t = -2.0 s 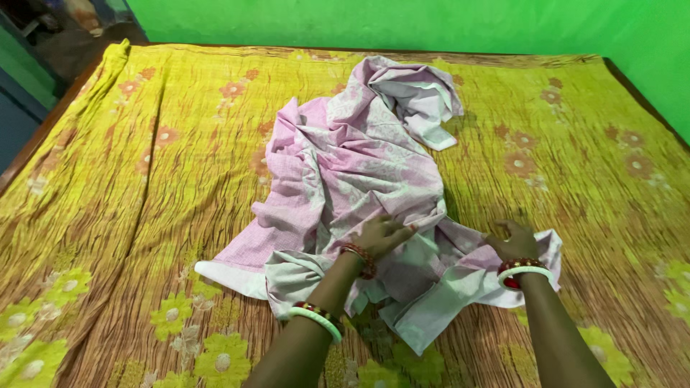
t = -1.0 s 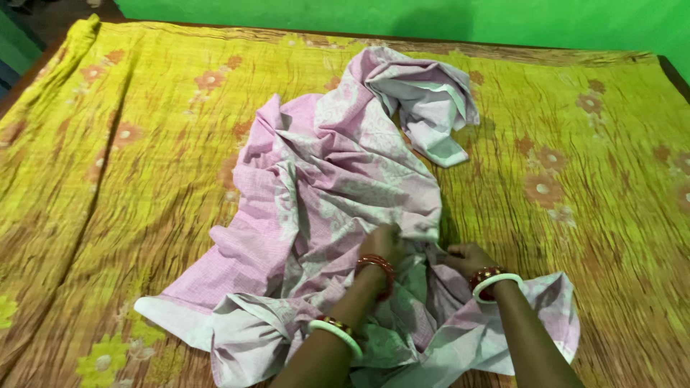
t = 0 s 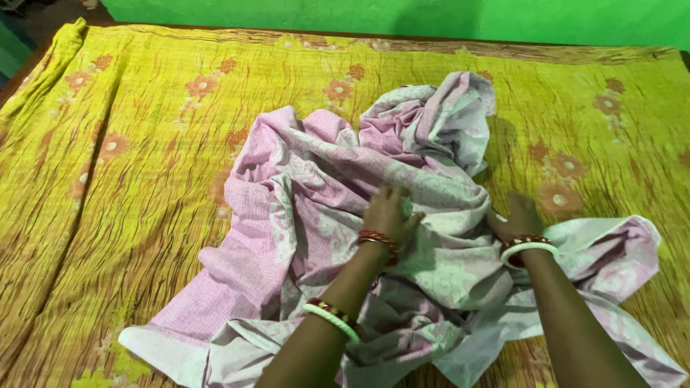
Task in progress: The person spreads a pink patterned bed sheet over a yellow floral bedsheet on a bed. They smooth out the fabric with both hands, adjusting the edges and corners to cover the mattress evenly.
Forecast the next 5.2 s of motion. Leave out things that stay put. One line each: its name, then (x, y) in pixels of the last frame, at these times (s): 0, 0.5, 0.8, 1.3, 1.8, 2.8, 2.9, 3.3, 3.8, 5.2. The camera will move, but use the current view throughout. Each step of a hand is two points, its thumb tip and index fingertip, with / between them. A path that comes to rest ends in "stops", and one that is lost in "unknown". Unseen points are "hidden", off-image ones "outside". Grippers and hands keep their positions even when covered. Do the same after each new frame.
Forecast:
pink patterned bed sheet: (377, 237) (386, 234) (398, 229) (400, 229) (410, 237) (418, 164) (419, 167) (413, 195) (418, 225) (443, 305)
left hand: (424, 215)/(407, 191) (415, 188)/(413, 190) (321, 172)/(316, 175) (397, 212)/(404, 157) (407, 214)/(390, 182) (435, 87)/(400, 54) (431, 116)/(388, 69) (407, 234)/(385, 202) (389, 306)/(363, 265) (327, 353)/(340, 330)
right hand: (488, 214)/(507, 197) (487, 217)/(492, 216) (561, 204)/(573, 197) (496, 176)/(530, 143) (471, 200)/(476, 184) (531, 62)/(591, 24) (512, 79)/(577, 34) (438, 234)/(450, 202) (443, 291)/(449, 257) (471, 366)/(478, 331)

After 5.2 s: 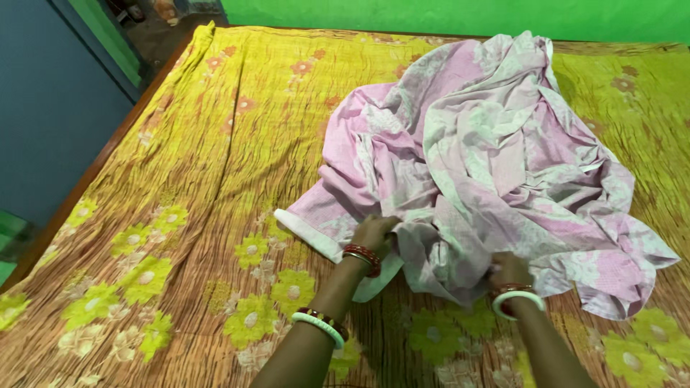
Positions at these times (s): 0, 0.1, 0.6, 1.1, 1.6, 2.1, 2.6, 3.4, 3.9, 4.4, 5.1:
pink patterned bed sheet: (474, 178) (471, 175) (466, 187) (473, 196) (482, 205) (482, 200) (480, 192) (454, 159) (378, 156) (366, 168) (398, 170)
left hand: (391, 234)/(400, 220) (376, 231)/(380, 219) (396, 279)/(398, 263) (432, 277)/(426, 270) (406, 270)/(399, 261) (392, 244)/(370, 223) (365, 233)/(336, 197) (361, 219)/(378, 180) (280, 204)/(293, 175) (286, 227)/(267, 192) (296, 241)/(265, 201)
right hand: (490, 275)/(496, 253) (512, 275)/(525, 254) (529, 276)/(557, 235) (492, 284)/(482, 270) (438, 269)/(445, 245) (415, 300)/(401, 289) (413, 206)/(416, 195) (409, 160)/(428, 150) (305, 134)/(308, 112) (291, 180)/(298, 153) (317, 230)/(325, 205)

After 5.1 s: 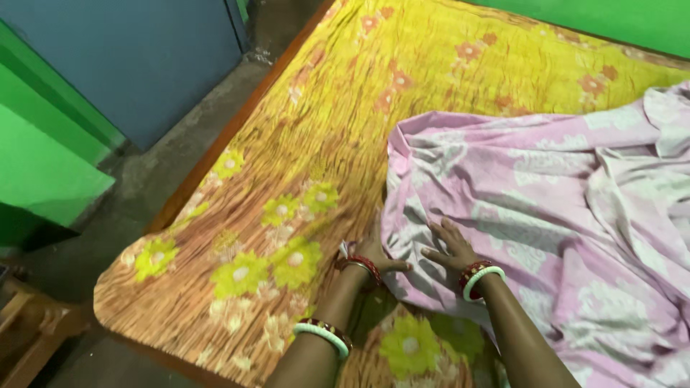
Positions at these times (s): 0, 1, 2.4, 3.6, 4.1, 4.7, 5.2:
pink patterned bed sheet: (561, 221) (566, 240) (472, 212) (380, 140) (390, 149) (367, 141) (360, 106)
left hand: (408, 270)/(373, 211) (380, 260)/(358, 217) (342, 220)/(344, 209) (254, 168)/(254, 170) (306, 165)/(290, 136) (297, 144)/(281, 114) (297, 140)/(276, 113)
right hand: (427, 258)/(435, 227) (473, 318)/(462, 306) (406, 167)/(428, 167) (296, 78)/(304, 65) (354, 104)/(363, 82) (367, 109)/(375, 112) (375, 21)/(383, 8)

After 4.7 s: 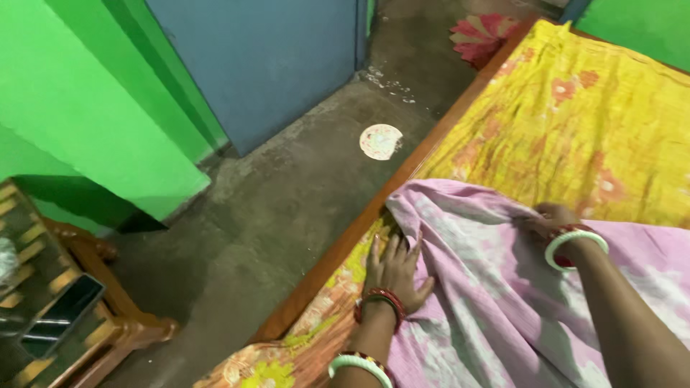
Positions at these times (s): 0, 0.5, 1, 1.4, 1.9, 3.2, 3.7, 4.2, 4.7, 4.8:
pink patterned bed sheet: (528, 291) (523, 234) (540, 229) (544, 258) (554, 320) outside outside outside (516, 355) (503, 349)
left hand: (431, 281)/(414, 231) (434, 279)/(409, 231) (432, 278)/(416, 237) (446, 284)/(428, 237) (414, 355)/(386, 280) (384, 345)/(390, 324) (346, 336)/(343, 312) (373, 359)/(398, 335) (308, 340)/(325, 318) (284, 325)/(295, 306)
right hand: (515, 223)/(522, 225) (550, 104)/(567, 90) (463, 232)/(469, 203) (444, 270)/(467, 231) (437, 307)/(456, 270) outside outside (420, 268)/(443, 252) (404, 216)/(425, 180) (383, 207)/(403, 167)

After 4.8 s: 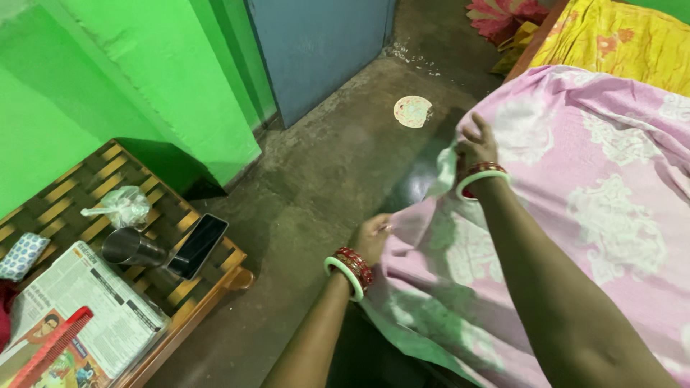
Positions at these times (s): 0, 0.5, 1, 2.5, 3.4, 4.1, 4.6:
pink patterned bed sheet: (566, 232) (570, 243) (590, 259) (685, 351) outside outside outside
left hand: (393, 227)/(398, 216) (467, 271)/(457, 228) (480, 313)/(467, 262) outside outside outside outside
right hand: (460, 145)/(475, 113) (467, 195)/(493, 168) (581, 304)/(619, 294) outside outside outside outside

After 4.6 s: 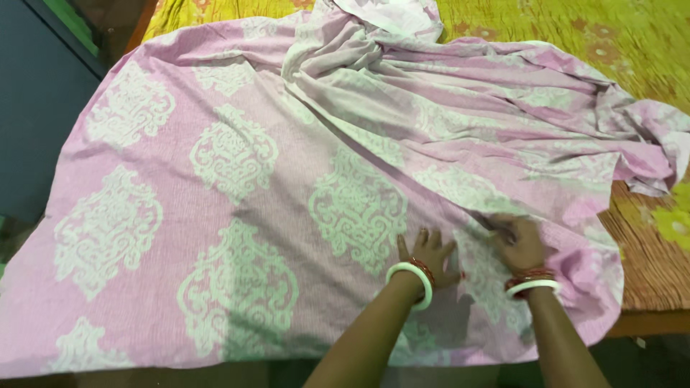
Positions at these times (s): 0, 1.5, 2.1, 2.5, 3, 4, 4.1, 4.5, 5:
pink patterned bed sheet: (329, 189) (384, 173) (369, 181) (361, 169) (356, 174) (355, 179) (353, 178) (330, 185) (328, 179)
left hand: (462, 280)/(452, 240) (553, 248)/(520, 191) (532, 255)/(506, 194) (517, 251)/(507, 192) (514, 238)/(501, 175) (504, 199)/(470, 155) (507, 200)/(472, 155) (501, 205)/(470, 156) (484, 203)/(465, 151)
right hand: (491, 231)/(502, 216) (635, 249)/(670, 237) (490, 191)/(496, 168) (498, 185)/(516, 164) (496, 144)/(522, 110) (527, 117)/(540, 86) (498, 117)/(507, 83) (444, 133)/(447, 90) (447, 130)/(456, 114)

